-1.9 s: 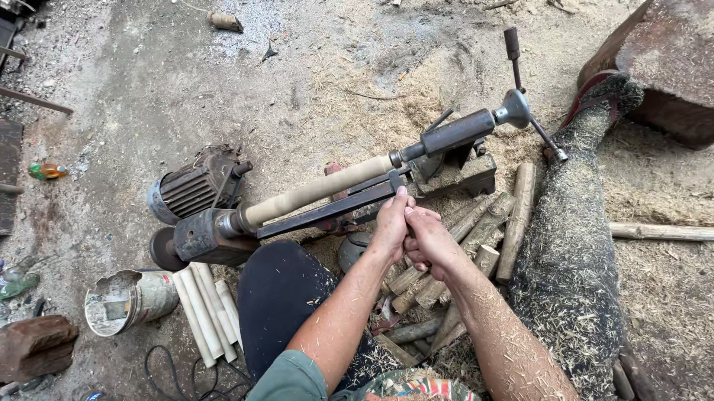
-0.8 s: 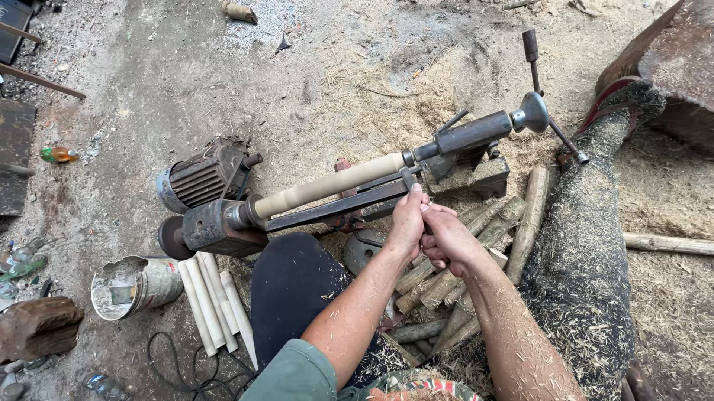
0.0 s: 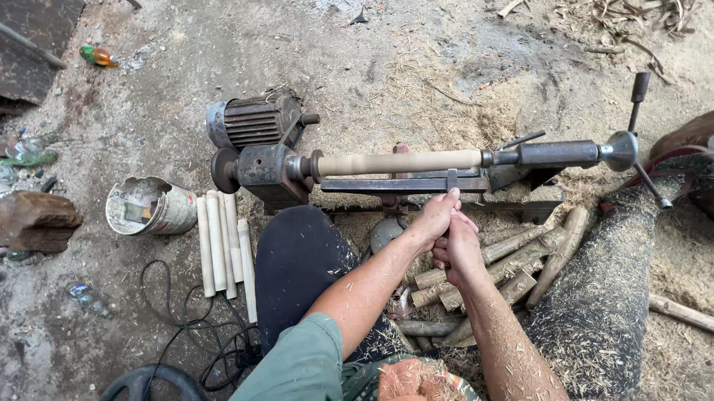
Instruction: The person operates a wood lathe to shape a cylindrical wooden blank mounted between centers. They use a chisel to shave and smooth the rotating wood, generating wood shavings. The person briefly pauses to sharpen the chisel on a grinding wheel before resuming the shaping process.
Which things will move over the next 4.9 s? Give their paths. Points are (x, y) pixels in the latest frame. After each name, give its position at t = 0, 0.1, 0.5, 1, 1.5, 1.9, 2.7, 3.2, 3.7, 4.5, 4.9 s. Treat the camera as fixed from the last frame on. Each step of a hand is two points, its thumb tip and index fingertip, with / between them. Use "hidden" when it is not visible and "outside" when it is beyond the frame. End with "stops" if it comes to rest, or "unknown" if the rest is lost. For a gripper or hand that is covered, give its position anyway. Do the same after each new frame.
flat steel chisel: (452, 180) (452, 179) (445, 178) (417, 185) (399, 183) (418, 181) (443, 181) (455, 182) (455, 183) (460, 180) (454, 180)
left hand: (454, 189)/(460, 207) (454, 189)/(460, 208) (450, 187)/(456, 206) (423, 190)/(430, 207) (401, 189)/(410, 208) (420, 187)/(426, 208) (447, 189)/(452, 210) (458, 190)/(464, 212) stops
right hand: (455, 212)/(443, 222) (454, 210)/(444, 220) (448, 209)/(437, 218) (421, 209)/(413, 221) (401, 211)/(389, 219) (417, 210)/(407, 217) (444, 212)/(433, 217) (457, 211)/(446, 220) stops

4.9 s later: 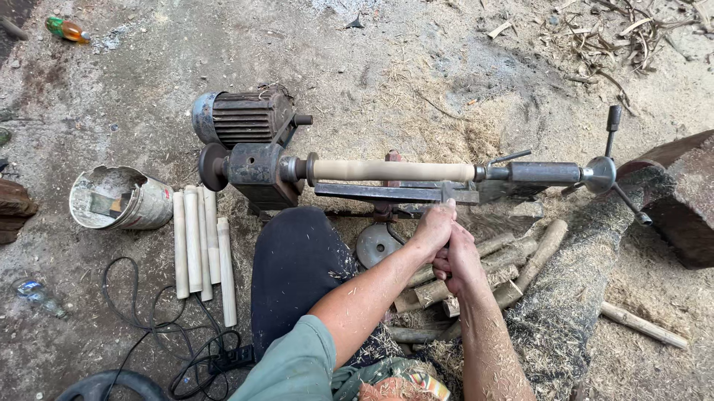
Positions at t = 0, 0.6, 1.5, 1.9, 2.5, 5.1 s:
flat steel chisel: (447, 193) (436, 192) (406, 192) (383, 192) (354, 190) (343, 250)
left hand: (451, 200)/(456, 221) (441, 204)/(448, 219) (411, 206)/(417, 221) (386, 202)/(392, 221) (350, 200)/(360, 205) (343, 255)/(340, 272)
right hand: (451, 220)/(440, 232) (440, 221)/(432, 239) (404, 223)/(398, 238) (380, 220)/(370, 233) (344, 222)/(336, 230) (496, 282)/(499, 271)

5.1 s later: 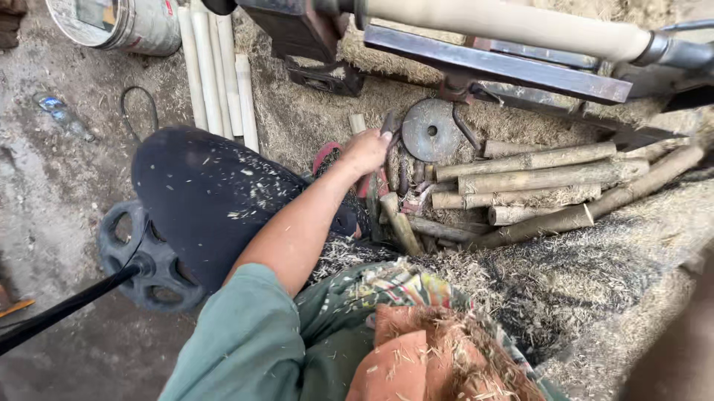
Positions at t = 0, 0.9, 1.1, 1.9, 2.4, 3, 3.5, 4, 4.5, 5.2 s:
wide chisel with reddish handle: (419, 169) (419, 169) (419, 169) (443, 146) (396, 56) (398, 42) (400, 41) (399, 42) (424, 45) (425, 43)
left hand: (389, 133)/(382, 152) (375, 142)/(371, 132) (382, 141)/(379, 127) (432, 187)/(410, 198) (394, 62)/(409, 90) (394, 48)/(408, 76) (394, 51)/(406, 79) (393, 50)/(406, 79) (415, 57)/(425, 83) (416, 58)/(428, 81)
right hand: (600, 207)/(606, 193) (422, 142)/(448, 105) (426, 135)/(451, 107) (456, 132)/(434, 140) (397, 83)/(378, 103) (397, 68)/(372, 87) (399, 72)/(374, 88) (397, 74)/(374, 85) (420, 78)/(394, 89) (423, 78)/(397, 89)

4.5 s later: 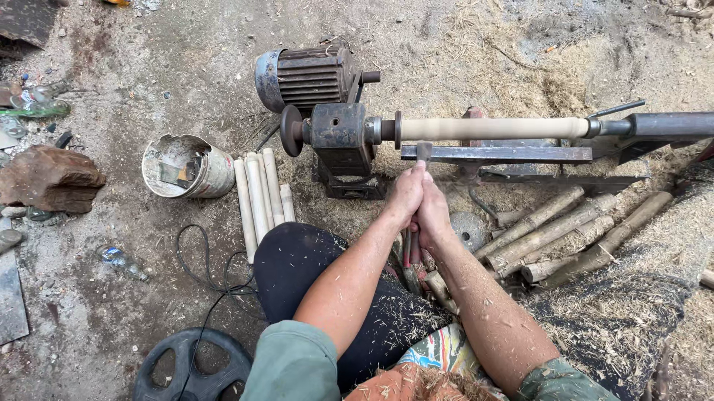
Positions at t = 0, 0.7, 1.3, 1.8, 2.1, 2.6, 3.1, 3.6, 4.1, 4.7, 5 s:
wide chisel with reddish handle: (423, 156) (423, 155) (408, 155) (404, 155) (404, 157) (418, 155) (438, 155) (449, 154) (440, 157) (428, 156) (425, 158)
left hand: (418, 164)/(428, 179) (418, 164)/(429, 178) (403, 162)/(418, 179) (399, 164)/(410, 178) (400, 161)/(412, 177) (413, 162)/(423, 178) (432, 162)/(441, 180) (442, 164)/(454, 178) (434, 164)/(447, 179) (425, 167)/(437, 181) (424, 174)/(433, 185)
right hand: (426, 176)/(409, 186) (428, 176)/(411, 186) (412, 173)/(396, 183) (410, 173)/(393, 183) (411, 172)/(393, 187) (425, 175)/(408, 189) (443, 175)/(425, 184) (456, 178)/(437, 190) (448, 177)/(427, 189) (437, 178)/(419, 190) (428, 180)/(414, 193)

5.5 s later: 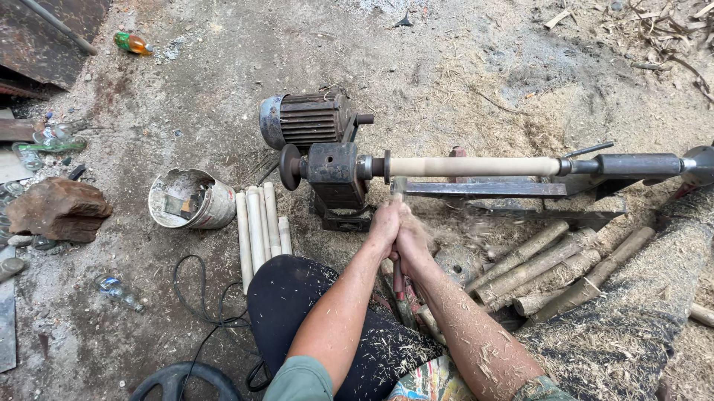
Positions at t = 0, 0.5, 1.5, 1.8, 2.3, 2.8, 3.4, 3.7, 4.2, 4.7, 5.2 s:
wide chisel with reddish handle: (398, 188) (399, 191) (411, 189) (418, 189) (433, 187) (451, 189) (457, 186) (457, 187) (435, 188) (429, 189) (421, 189)
left hand: (395, 196)/(406, 210) (396, 199)/(406, 213) (410, 198)/(419, 211) (413, 199)/(424, 213) (428, 194)/(440, 213) (446, 198)/(455, 211) (454, 198)/(465, 211) (451, 196)/(461, 213) (431, 195)/(444, 207) (425, 196)/(437, 208) (416, 197)/(427, 216)
right hand: (402, 210)/(388, 218) (403, 207)/(386, 216) (417, 208)/(398, 221) (422, 208)/(407, 217) (439, 208)/(421, 219) (457, 208)/(440, 220) (467, 208)/(450, 217) (465, 207)/(450, 218) (443, 208)/(428, 220) (437, 207)/(420, 219) (425, 208)/(410, 216)

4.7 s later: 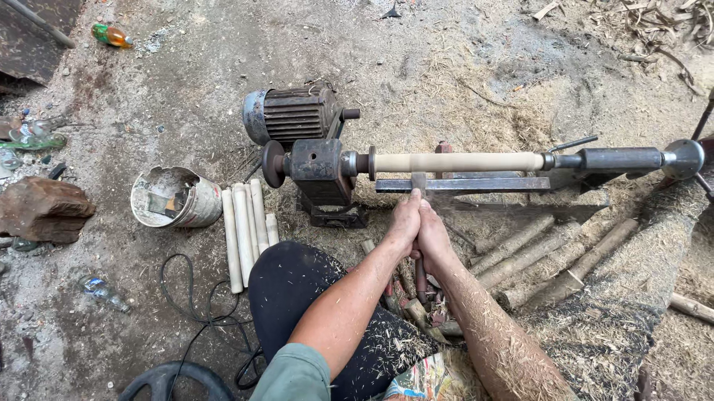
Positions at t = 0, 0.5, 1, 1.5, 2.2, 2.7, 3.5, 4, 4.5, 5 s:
wide chisel with reddish handle: (418, 184) (410, 184) (392, 184) (395, 185) (414, 184) (428, 185) (450, 182) (463, 180) (474, 180) (484, 179)
left hand: (414, 191)/(426, 203) (405, 192)/(416, 211) (388, 192)/(399, 207) (390, 193)/(403, 207) (409, 189)/(422, 205) (424, 190)/(436, 203) (448, 187)/(460, 204) (461, 184)/(471, 208) (472, 185)/(484, 205) (481, 186)/(492, 207)
right hand: (425, 203)/(409, 215) (413, 203)/(398, 212) (396, 205)/(380, 214) (399, 206)/(383, 211) (420, 201)/(404, 213) (436, 201)/(416, 209) (458, 201)/(439, 210) (472, 199)/(452, 211) (484, 202)/(466, 213) (497, 201)/(476, 207)

